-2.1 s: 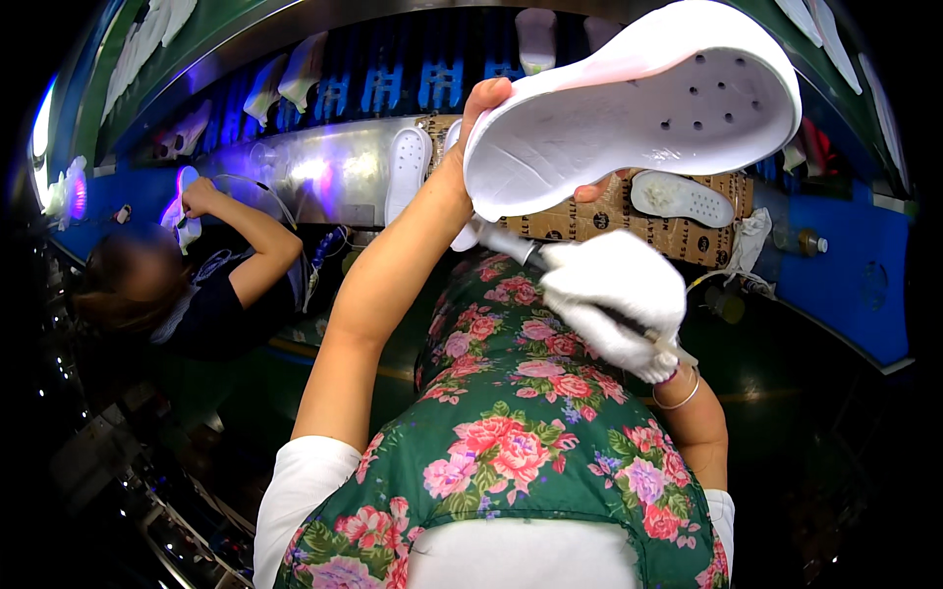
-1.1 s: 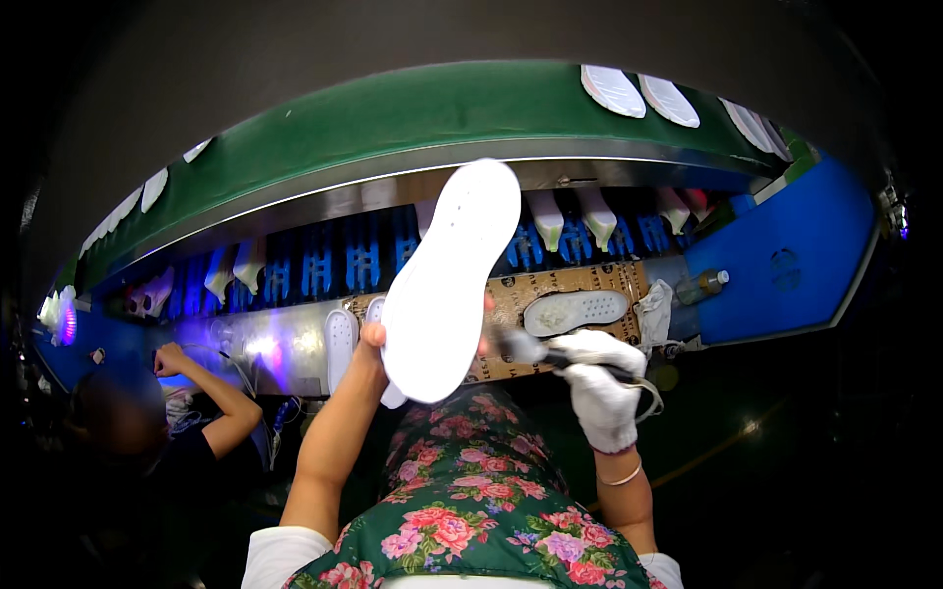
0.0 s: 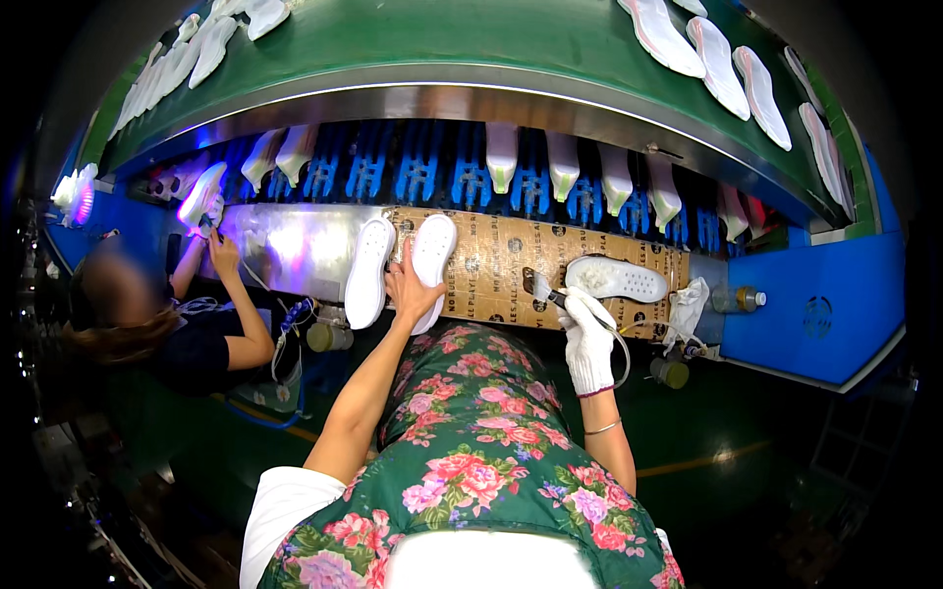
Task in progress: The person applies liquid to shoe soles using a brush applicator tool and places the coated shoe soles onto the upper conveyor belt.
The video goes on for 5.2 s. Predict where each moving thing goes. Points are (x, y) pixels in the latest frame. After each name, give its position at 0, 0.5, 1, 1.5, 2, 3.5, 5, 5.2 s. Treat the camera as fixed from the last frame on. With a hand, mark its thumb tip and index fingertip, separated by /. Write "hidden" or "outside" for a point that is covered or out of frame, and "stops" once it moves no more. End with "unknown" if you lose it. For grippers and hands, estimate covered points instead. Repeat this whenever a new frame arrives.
brush applicator with hose: (554, 296) (572, 304) (560, 303) (546, 293) (538, 232) (400, 270) (389, 288) (371, 304)
white shoe sole: (430, 268) (511, 39) outside outside stops
white shoe sole: (265, 16) (265, 16) (265, 16) (243, 64) (221, 134) (425, 275) (365, 236) (355, 217)
left hand: (438, 286)/(403, 238) (537, 48)/outside (580, 58)/(580, 25) (305, 31)/(293, 29) (210, 156)/(188, 152) (381, 248)/(456, 235) (320, 223)/(411, 216) (314, 208)/(395, 193)
right hand: (572, 300)/(571, 288) (589, 312)/(589, 299) (575, 308)/(577, 295) (558, 292)/(559, 280) (561, 236)/(552, 224) (427, 290)/(412, 276) (405, 317)/(393, 302) (395, 326)/(382, 310)

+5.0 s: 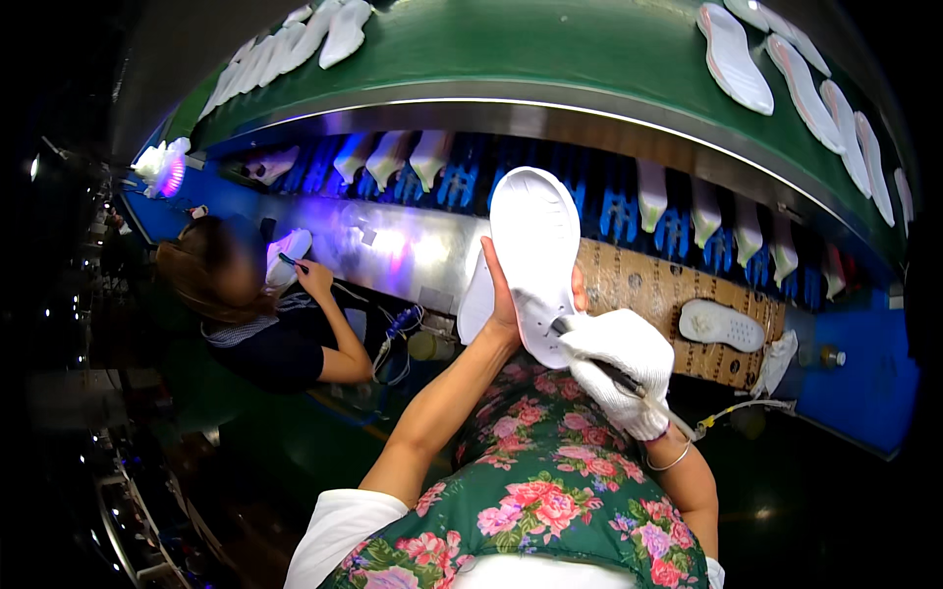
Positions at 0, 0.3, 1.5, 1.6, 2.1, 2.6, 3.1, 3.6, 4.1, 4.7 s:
brush applicator with hose: (563, 327) (542, 341) (545, 337) (550, 339) (556, 335) (552, 340) (548, 335) (562, 347) (614, 276) (593, 309)
white shoe sole: (536, 265) (529, 244) (542, 222) (546, 225) (585, 257) (592, 288) (593, 267) (582, 226) (581, 264) (574, 284)
left hand: (471, 238)/(574, 249) (465, 221)/(563, 222) (469, 184)/(580, 195) (474, 180)/(584, 197) (541, 189)/(614, 238) (621, 236)/(622, 267) (602, 207)/(618, 256) (524, 168)/(619, 208) (566, 241)/(596, 232) (524, 283)/(596, 265)
right hand: (571, 358)/(569, 344) (561, 366)/(557, 350) (561, 360)/(559, 342) (566, 361)/(565, 342) (568, 369)/(561, 352) (568, 377)/(553, 361) (562, 371)/(550, 355) (584, 356)/(584, 333) (627, 295)/(629, 274) (603, 335)/(607, 316)

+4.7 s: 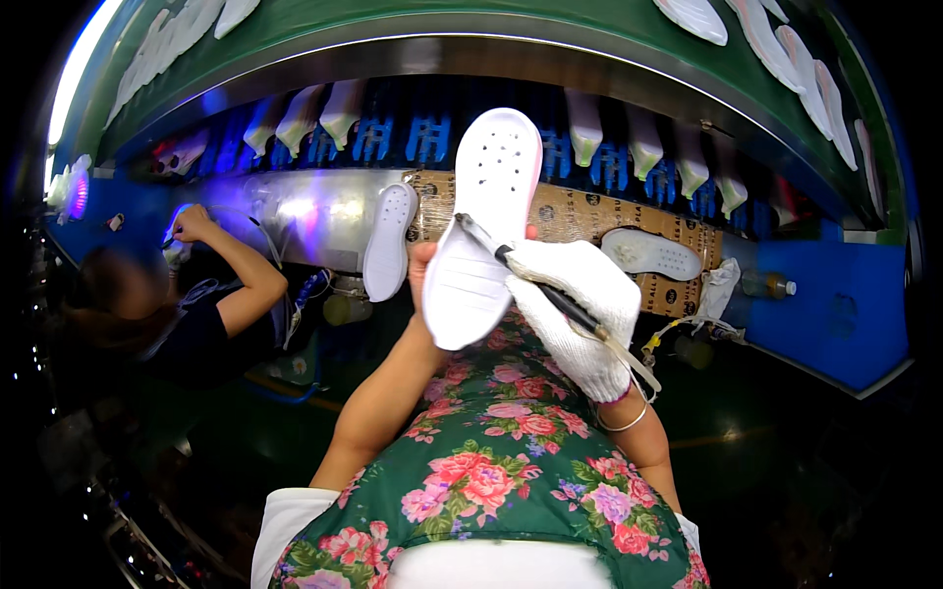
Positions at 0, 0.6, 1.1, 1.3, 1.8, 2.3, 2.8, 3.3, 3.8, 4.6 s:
brush applicator with hose: (504, 255) (507, 213) (500, 234) (467, 253) (480, 256) (451, 308) (471, 282) (483, 261) (556, 267) (500, 267)
white shoe sole: (483, 228) (508, 230) (481, 205) (469, 180) (455, 171) (476, 152) (527, 167) (474, 171) (335, 110) hidden
white shoe sole: (237, 15) (237, 15) (237, 15) (237, 15) (237, 15) (237, 15) (237, 15) (237, 15) (248, 3) outside
left hand: (425, 233)/(510, 205) (466, 233)/(532, 221) (429, 205)/(515, 183) (417, 188)/(514, 177) (384, 179)/(495, 162) (385, 162)/(508, 153) (426, 153)/(529, 160) (407, 160)/(492, 163) (239, 158)/(385, 83) (264, 15)/(260, 7)
right hand: (521, 284)/(522, 262) (512, 276)/(498, 242) (509, 283)/(504, 259) (486, 288)/(478, 261) (492, 300)/(481, 280) (480, 339)/(467, 321) (483, 325)/(474, 308) (505, 284)/(503, 263) (571, 285)/(570, 263) (517, 264)/(516, 250)

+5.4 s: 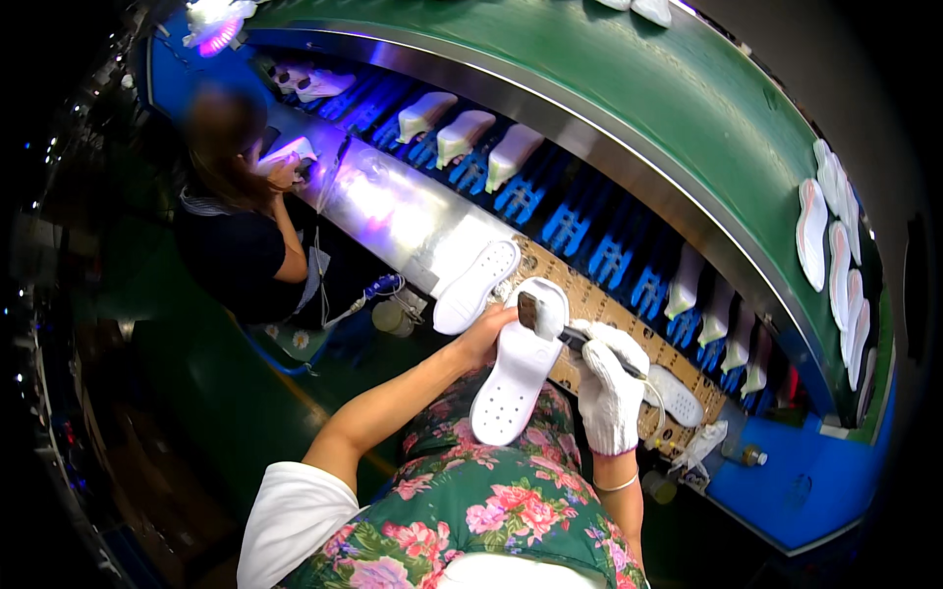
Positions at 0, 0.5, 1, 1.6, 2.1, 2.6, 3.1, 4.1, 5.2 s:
brush applicator with hose: (570, 337) (584, 336) (602, 307) (600, 331) (539, 348) (549, 337) (527, 362) (538, 347) (596, 326)
white shoe sole: (520, 361) (543, 337) (564, 346) (551, 342) (539, 289) (527, 251) (540, 243) (591, 305) (572, 277)
left hand: (522, 311)/(545, 321) (496, 281)/(584, 324) (534, 308)/(594, 319) (506, 285)/(593, 318) (486, 252)/(583, 291) (467, 222)/(570, 263) (479, 196)/(584, 243) (615, 268)/(601, 301) (580, 208)/(605, 261)
right hand: (586, 347)/(592, 327) (590, 355)/(599, 338) (586, 356)/(586, 343) (592, 366)/(602, 349) (544, 384)/(542, 367) (540, 374)/(542, 359) (536, 394)/(539, 374) (540, 387)/(534, 369) (604, 343)/(611, 322)

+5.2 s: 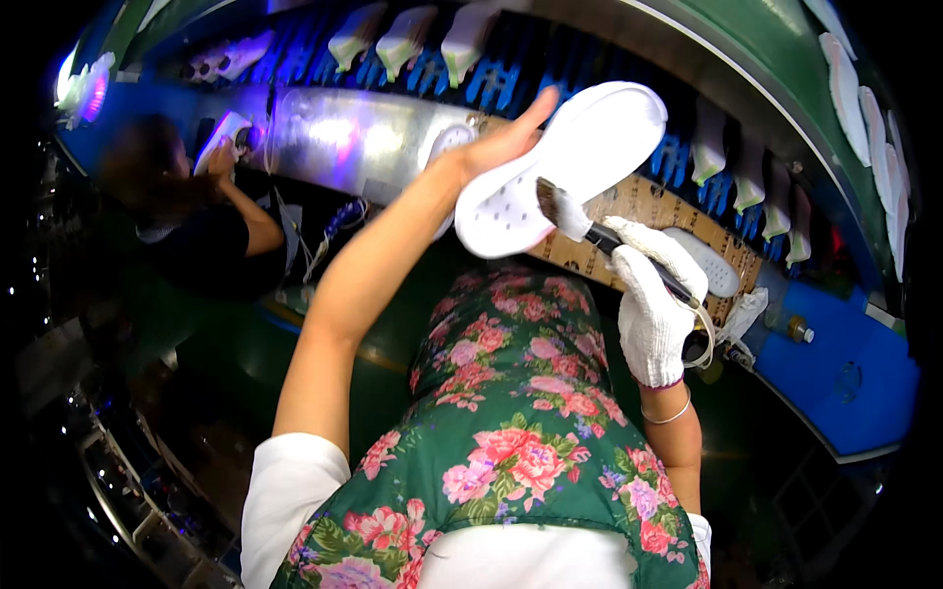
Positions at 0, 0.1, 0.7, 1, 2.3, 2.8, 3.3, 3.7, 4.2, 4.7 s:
brush applicator with hose: (600, 236) (615, 216) (564, 249) (585, 226) (573, 215) (575, 222) (536, 254) (550, 252) (534, 268) (519, 304)
white shoe sole: (560, 169) (556, 170) (540, 222) (550, 197) (579, 182) (565, 152) (561, 135) (568, 127) (619, 145) (645, 179)
left hand: (547, 84)/(598, 140) (513, 100)/(600, 151) (512, 198)/(545, 186) (482, 219)/(548, 170) (493, 167)/(587, 164) (478, 148)/(585, 143) (467, 125)/(597, 146) (473, 127)/(579, 122) (488, 106)/(610, 149) (514, 116)/(626, 147)
right hand: (614, 257)/(618, 227) (634, 236)/(638, 211) (576, 275)/(578, 258) (594, 262)/(602, 240) (578, 264)/(587, 239) (573, 271)/(585, 244) (556, 273)/(552, 260) (565, 282)/(568, 264) (544, 307)/(537, 295) (533, 342)/(527, 324)

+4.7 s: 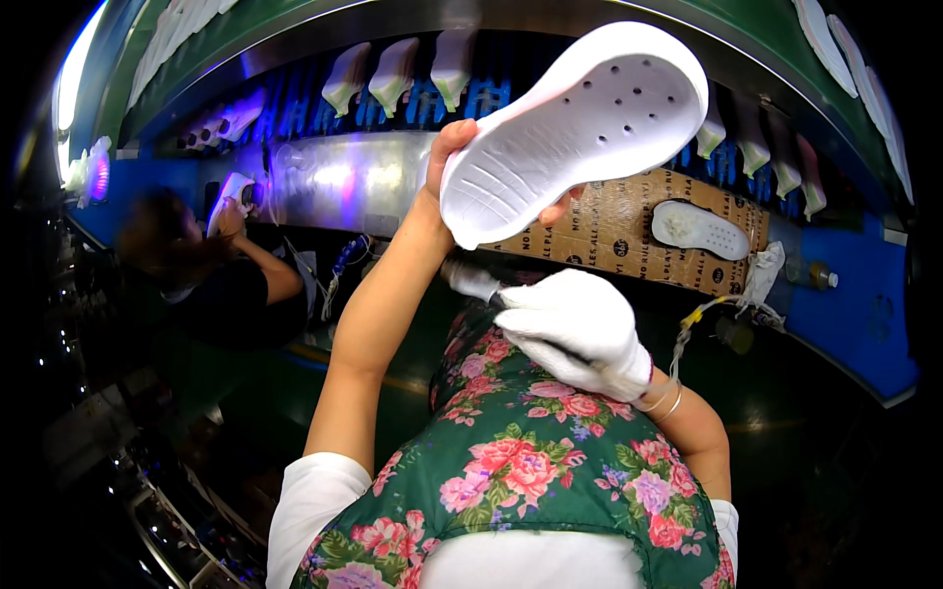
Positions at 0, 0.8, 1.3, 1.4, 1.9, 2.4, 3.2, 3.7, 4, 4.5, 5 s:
brush applicator with hose: (498, 297) (572, 144) (577, 209) (550, 217) (568, 219) (573, 216) (608, 222) (597, 209) (590, 205) (586, 211) (579, 206)
white shoe sole: (572, 135) (523, 160) (269, 32) outside outside stops
white shoe sole: (426, 209) (426, 209) (426, 209) (426, 209) (426, 209) (439, 194) outside outside outside stops
left hand: (449, 116)/(574, 116) (470, 148)/(543, 139) (214, 80)/outside (258, 15)/outside (453, 188)/(402, 166) (468, 194)/(423, 156) outside outside outside outside outside
right hand: (522, 334)/(506, 316) (591, 175)/(587, 154) (598, 222)/(598, 197) (570, 226)/(571, 207) (585, 222)/(587, 204) (590, 224)/(591, 205) (626, 231)/(627, 215) (612, 212)/(612, 197) (605, 207)/(607, 193) (600, 214)/(602, 199) (590, 206)/(593, 192)

